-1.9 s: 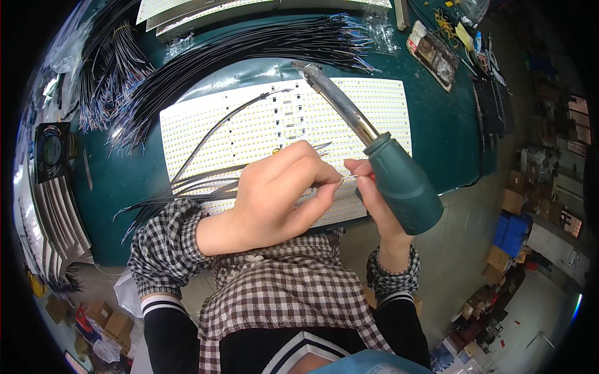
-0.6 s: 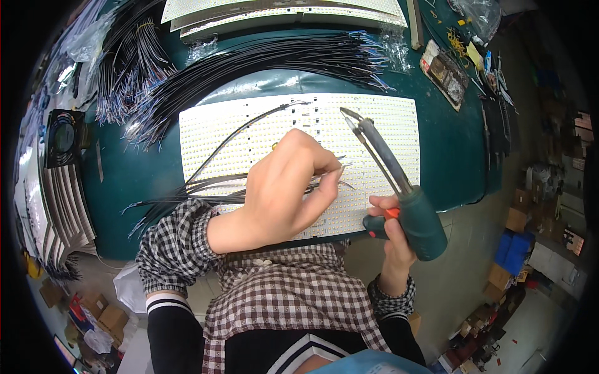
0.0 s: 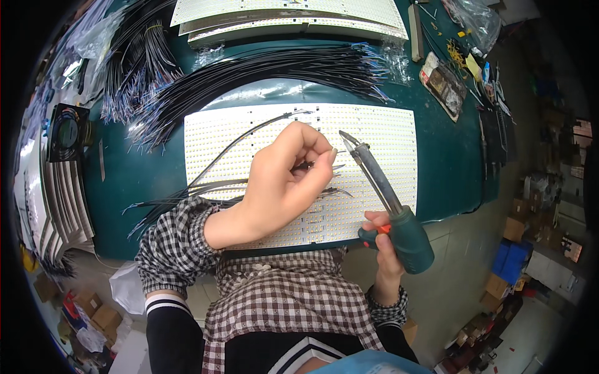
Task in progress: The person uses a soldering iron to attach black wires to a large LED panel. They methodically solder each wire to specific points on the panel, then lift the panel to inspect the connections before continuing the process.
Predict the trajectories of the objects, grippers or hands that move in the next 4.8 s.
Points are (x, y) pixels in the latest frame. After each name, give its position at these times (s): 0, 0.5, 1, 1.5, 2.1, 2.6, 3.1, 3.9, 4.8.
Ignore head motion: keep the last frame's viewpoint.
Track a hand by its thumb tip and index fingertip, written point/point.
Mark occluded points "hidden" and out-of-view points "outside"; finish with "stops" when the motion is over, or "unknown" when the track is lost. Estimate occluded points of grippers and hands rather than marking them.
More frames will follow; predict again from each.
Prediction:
green soldering gun: (402, 221) (401, 220) (395, 219) (395, 219) (392, 218) (392, 218) (392, 219) (411, 177) (382, 196)
black wire lead: (303, 166) (300, 163) (298, 162) (299, 162) (306, 164) hidden hidden (312, 203) hidden
left hand: (327, 159)/(322, 154) (325, 157)/(320, 153) (321, 155)/(315, 150) (320, 157)/(312, 153) (319, 158)/(314, 153) (318, 157)/(314, 154) (319, 157)/(315, 154) (342, 205)/(337, 200) (351, 197)/(343, 204)

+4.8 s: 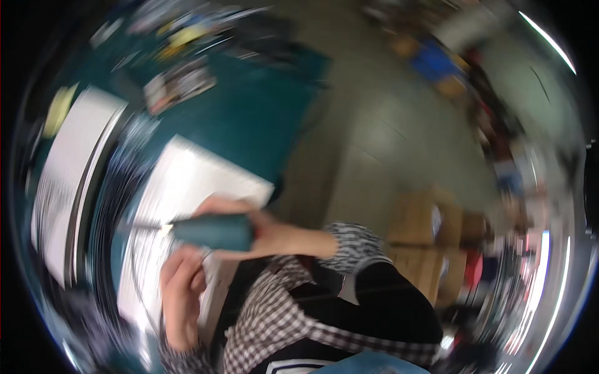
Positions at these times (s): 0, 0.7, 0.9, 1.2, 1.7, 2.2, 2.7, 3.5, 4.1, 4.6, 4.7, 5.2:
green soldering gun: (197, 231) (252, 158) (244, 159) (209, 215) (163, 249) (160, 244) (157, 250) (186, 171) (253, 90) (227, 97) (195, 117) (195, 117)
black wire lead: hidden (197, 295) (197, 291) (197, 284) (196, 270) (197, 268) (198, 264) (195, 278) (181, 268) (167, 292) (169, 293) (172, 267)
left hand: (193, 252)/(195, 262) (188, 238)/(195, 247) (190, 250)/(190, 261) (196, 284)/(199, 282) (188, 280)/(197, 281) (185, 271)/(197, 277) (190, 269)/(200, 273) (191, 277)/(196, 276) (178, 273)/(181, 270) (173, 276)/(173, 275) (175, 276)/(176, 276) (171, 275)/(181, 277)
right hand: (215, 254)/(197, 222) (241, 188)/(252, 160) (231, 187)/(235, 161) (217, 227)/(203, 215) (205, 256)/(188, 236) (203, 252)/(190, 231) (204, 252)/(191, 225) (226, 178)/(222, 153) (267, 75)/(259, 83) (255, 102)/(269, 117) (237, 130)/(248, 131) (185, 255)/(170, 255)

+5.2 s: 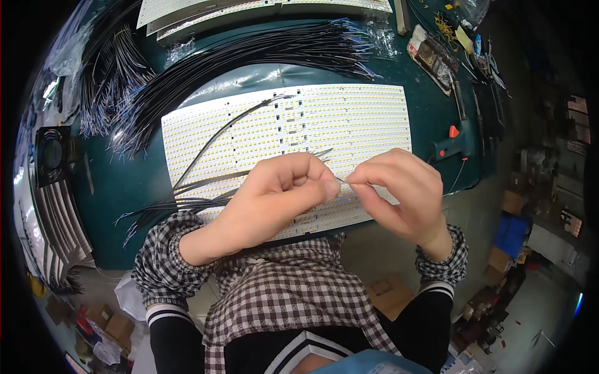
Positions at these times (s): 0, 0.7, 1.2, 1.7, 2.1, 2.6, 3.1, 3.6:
black wire lead: (339, 180) (284, 200) (329, 194) (324, 196) (319, 199) (326, 190) (330, 194) (330, 196)
left hand: (334, 187)/(331, 195) (314, 198)/(316, 198) (310, 201)/(319, 195) (307, 211)/(318, 202) (315, 187)/(317, 196) (319, 184)/(322, 202) (322, 193)/(322, 198) (323, 197)/(320, 198)
right hand: (359, 187)/(360, 176) (375, 165)/(374, 163) (349, 192)/(343, 184) (374, 150)/(376, 144) (349, 184)/(344, 175) (344, 186)/(338, 177) (345, 191)/(336, 187) (347, 193)/(336, 190)

